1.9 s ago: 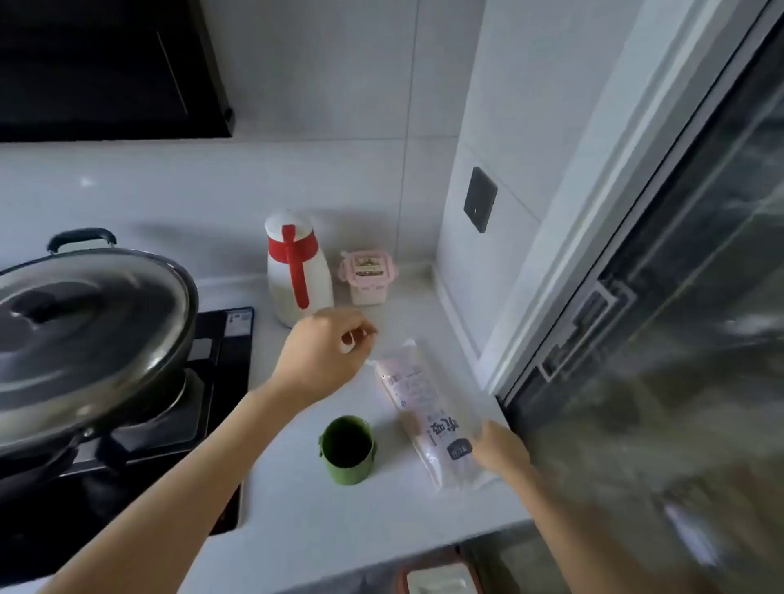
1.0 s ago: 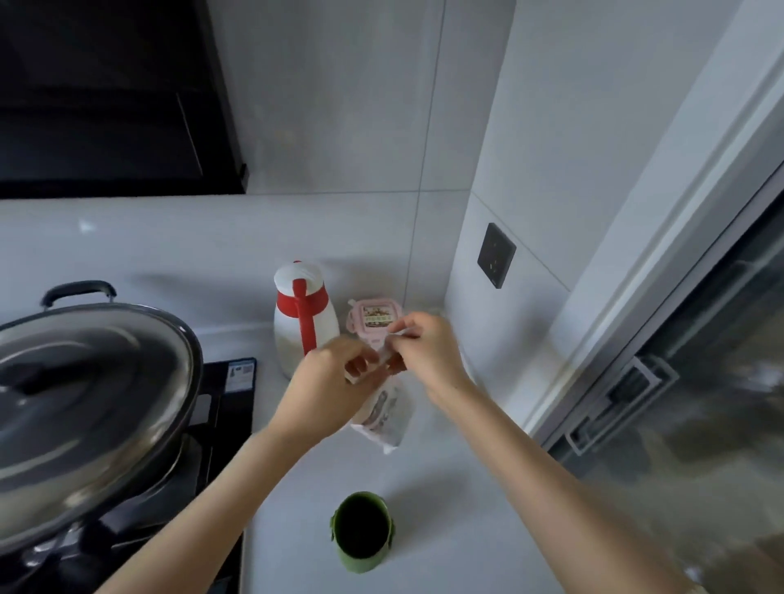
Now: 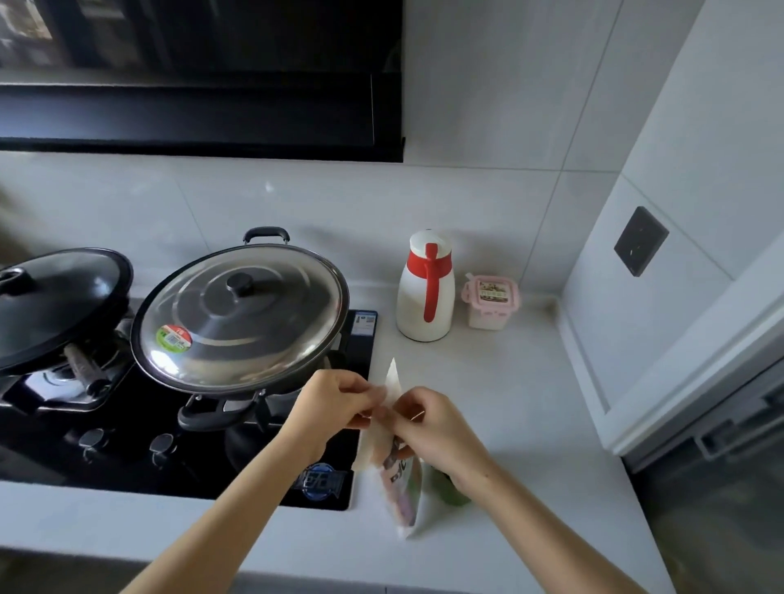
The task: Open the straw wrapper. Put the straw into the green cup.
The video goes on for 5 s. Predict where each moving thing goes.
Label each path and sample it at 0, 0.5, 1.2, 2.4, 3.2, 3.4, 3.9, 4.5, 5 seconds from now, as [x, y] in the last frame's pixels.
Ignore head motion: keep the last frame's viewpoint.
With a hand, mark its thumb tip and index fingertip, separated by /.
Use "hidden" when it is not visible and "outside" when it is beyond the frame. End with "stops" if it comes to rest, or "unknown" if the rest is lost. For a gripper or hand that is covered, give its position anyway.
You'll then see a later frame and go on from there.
white plastic straw bag: [394, 459] [398, 467] [390, 473] [410, 473] [432, 371] [394, 304] [363, 243] [307, 365] [310, 416]
bunch of orange, pink and green straws: hidden hidden hidden hidden hidden hidden [507, 390] [481, 338] [468, 337]
left hand: [386, 389]/[381, 400] [402, 404]/[401, 416] [400, 418]/[385, 441] [395, 434]/[388, 411] [468, 396]/[479, 295] [438, 338]/[514, 270] [430, 334]/[522, 320] [381, 367]/[424, 306] [382, 402]/[395, 327]
right hand: [370, 404]/[389, 418] [387, 420]/[395, 425] [399, 441]/[395, 449] [449, 415]/[460, 428] [559, 299]/[537, 314] [600, 297]/[555, 311] [479, 350]/[453, 339] [482, 322]/[462, 327] [498, 303]/[477, 312]

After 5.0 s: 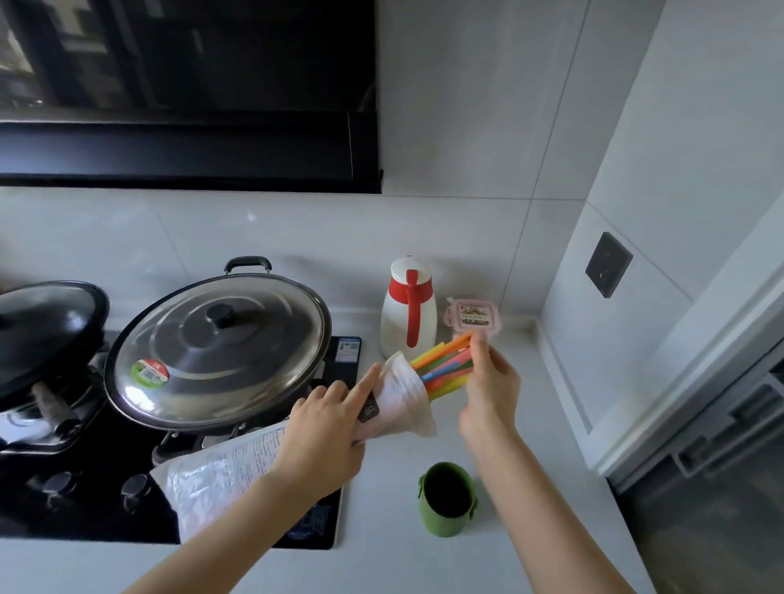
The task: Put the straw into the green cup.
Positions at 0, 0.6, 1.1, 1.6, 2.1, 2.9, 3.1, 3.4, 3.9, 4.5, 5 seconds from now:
white plastic straw bag: [292, 451] [280, 470] [293, 464] [266, 485] [235, 501] [241, 502] [243, 495] [259, 478] [277, 438] [302, 433] [275, 434]
bunch of orange, pink and green straws: [446, 365] [451, 358] [437, 351] [489, 334] [580, 346] [467, 454] [456, 466] [465, 459] [489, 466] stops
bunch of green, yellow and pink straws: hidden hidden hidden hidden hidden hidden hidden hidden hidden [473, 352] [557, 345]
left hand: [365, 433]/[376, 356] [341, 463]/[355, 381] [349, 456]/[345, 376] [325, 462]/[326, 386] [297, 485]/[310, 406] [306, 486]/[317, 405] [308, 482]/[322, 399] [322, 473]/[339, 389] [331, 445]/[365, 364] [354, 441]/[384, 360] [324, 448]/[361, 365]
right hand: [476, 329]/[456, 338] [491, 308]/[470, 311] [463, 298]/[442, 310] [595, 236]/[573, 275] [717, 252]/[682, 295] [476, 376]/[475, 413] [452, 391]/[455, 411] [452, 407]/[463, 400] [514, 342]/[502, 342] [492, 319]/[460, 323] [670, 268]/[645, 319]

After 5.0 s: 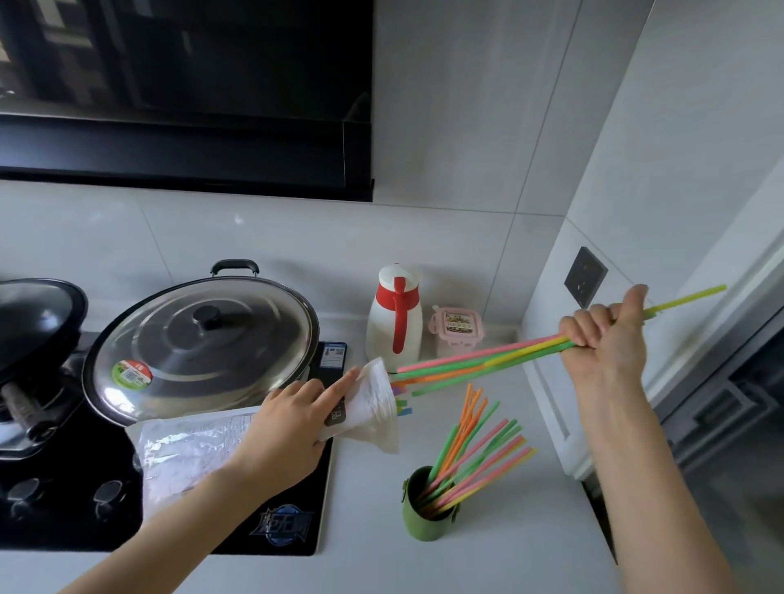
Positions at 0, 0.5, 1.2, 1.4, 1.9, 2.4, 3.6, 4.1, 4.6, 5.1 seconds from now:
white plastic straw bag: [263, 435] [236, 447] [253, 450] [262, 445] [278, 349] [269, 353] [275, 437] [254, 442] [230, 450] [248, 451]
bunch of green, yellow and pink straws: [539, 349] [503, 418] [450, 449] [447, 452] [453, 446] [453, 446] [453, 446] [453, 446] [453, 446] hidden
bunch of blue, green and yellow straws: hidden hidden hidden hidden hidden [440, 374] [470, 364] [523, 340] [518, 418] [453, 445]
left hand: [312, 450]/[350, 368] [290, 463]/[327, 378] [305, 466]/[340, 381] [313, 463]/[348, 380] [326, 372]/[398, 326] [342, 363]/[404, 321] [320, 443]/[359, 365] [305, 434]/[346, 365] [287, 440]/[328, 374] [321, 431]/[334, 368]
right hand: [641, 281]/[619, 326] [535, 330]/[537, 366] [462, 370]/[461, 405] [453, 378]/[442, 405] [448, 359]/[415, 363] [445, 350]/[418, 348] [548, 309]/[525, 336] [665, 278]/[630, 313] [605, 329]/[596, 376] [465, 361]/[479, 395]

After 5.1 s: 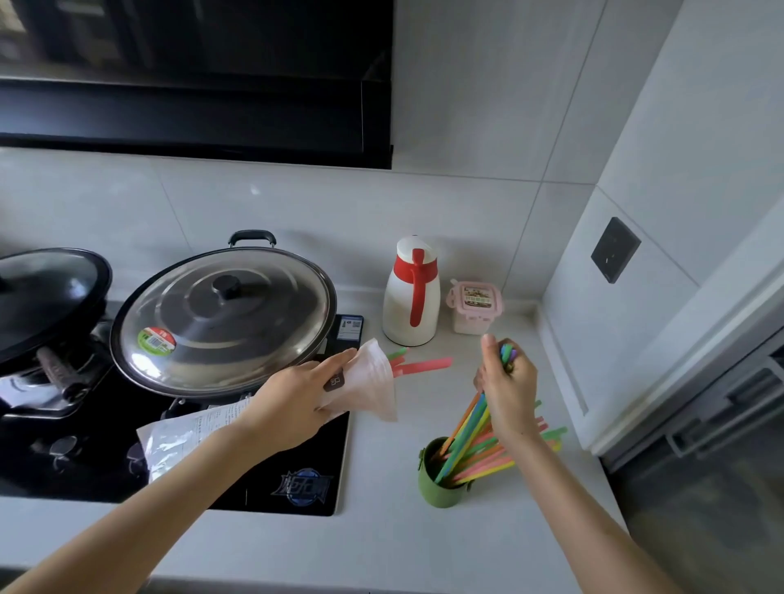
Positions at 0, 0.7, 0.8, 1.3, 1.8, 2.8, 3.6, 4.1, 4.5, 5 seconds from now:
white plastic straw bag: [270, 416] [278, 414] [278, 413] [287, 406] [334, 373] [278, 393] [291, 396] [300, 390] [311, 379] [301, 305]
bunch of blue, green and yellow straws: [475, 416] [463, 426] [463, 429] [483, 423] [483, 423] [483, 423] hidden hidden hidden hidden
bunch of pink, orange and purple straws: hidden hidden hidden hidden [503, 359] [569, 399] [470, 428] [471, 430] [484, 434] hidden
left hand: [340, 399]/[353, 339] [349, 396]/[363, 334] [352, 395]/[365, 334] [361, 393]/[379, 332] [399, 376]/[430, 314] [332, 398]/[373, 339] [344, 401]/[380, 344] [355, 400]/[389, 336] [370, 392]/[398, 330] [388, 329]/[455, 309]
right hand: [486, 334]/[501, 368] [461, 364]/[464, 381] [464, 366]/[464, 387] [502, 344]/[498, 347] [474, 322]/[443, 323] [643, 318]/[635, 364] [483, 359]/[471, 380] [473, 369]/[461, 399] [514, 352]/[488, 348] [468, 326]/[447, 319]

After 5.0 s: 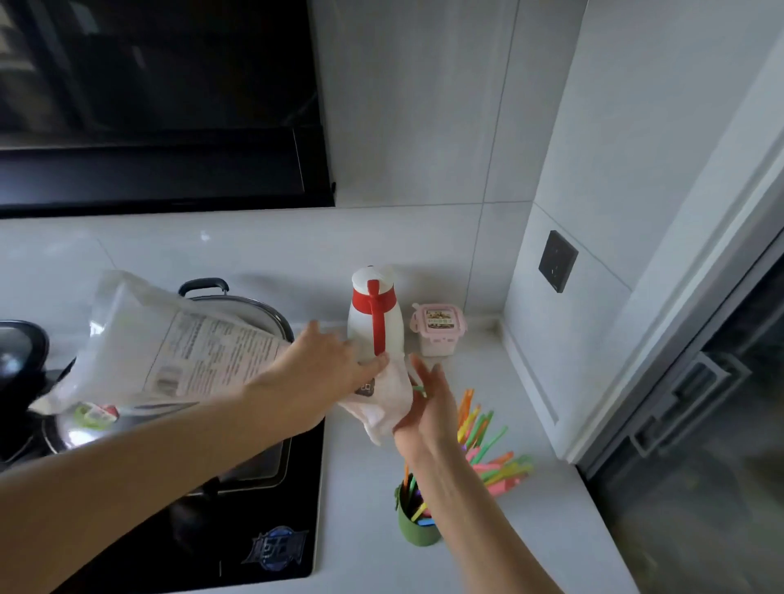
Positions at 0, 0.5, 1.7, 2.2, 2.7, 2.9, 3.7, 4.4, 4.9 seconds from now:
white plastic straw bag: [243, 360] [233, 297] [267, 466] [235, 484] [217, 490] [223, 488] [237, 477] [243, 472] [229, 465]
bunch of thick pink and yellow straws: hidden [410, 389] [425, 388] [497, 383] [534, 398] [459, 448] [415, 464] [416, 475] [416, 475]
thick purple straw: hidden hidden hidden [406, 426] [386, 441] [395, 444] [393, 440] [393, 435] [418, 381]
left hand: [338, 372]/[402, 343] [334, 338]/[371, 334] [356, 435]/[365, 363] [327, 453]/[343, 391] [312, 446]/[327, 390] [319, 442]/[333, 395] [330, 438]/[346, 389] [338, 435]/[354, 387] [326, 428]/[335, 385]
right hand: [420, 357]/[399, 352] [413, 363]/[401, 363] [439, 351]/[418, 350] [576, 312]/[569, 348] [611, 313]/[613, 361] [496, 352]/[498, 397] [402, 413]/[418, 425] [393, 450]/[394, 431] [420, 392]/[430, 394]

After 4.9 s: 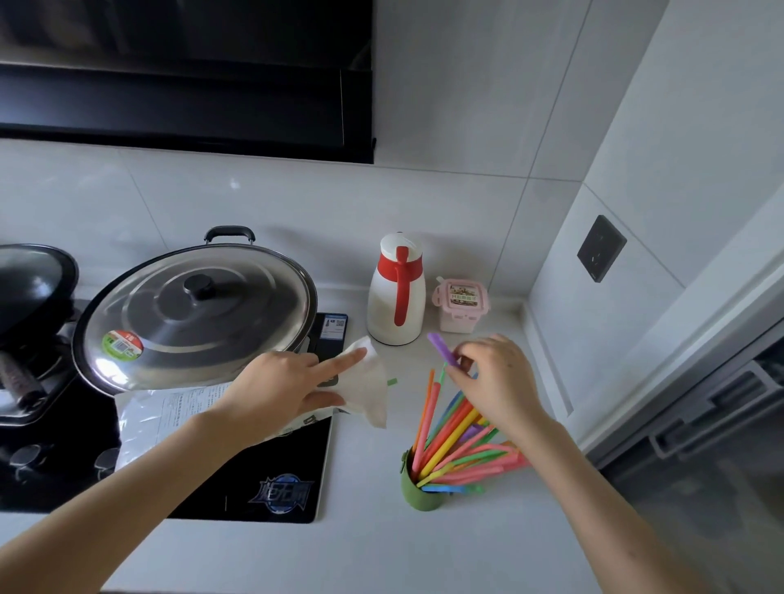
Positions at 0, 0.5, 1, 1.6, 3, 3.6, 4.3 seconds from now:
white plastic straw bag: [251, 410] [242, 410] [255, 410] [250, 389] [250, 273] [208, 361] [257, 337]
thick purple straw: [446, 353] [442, 430] [421, 470] [458, 478] stops
small bunch of green straws: hidden hidden hidden hidden [433, 363] [521, 414] [463, 452]
left hand: [349, 387]/[360, 346] [341, 399]/[366, 348] [354, 407]/[372, 360] [350, 398]/[375, 352] [334, 340]/[371, 307] [312, 367]/[324, 340] [334, 351]/[352, 315]
right hand: [444, 364]/[454, 368] [436, 426]/[439, 426] [432, 421]/[431, 427] [436, 396]/[431, 415] [462, 378]/[450, 387] [569, 382]/[559, 393] [448, 348]/[439, 348]

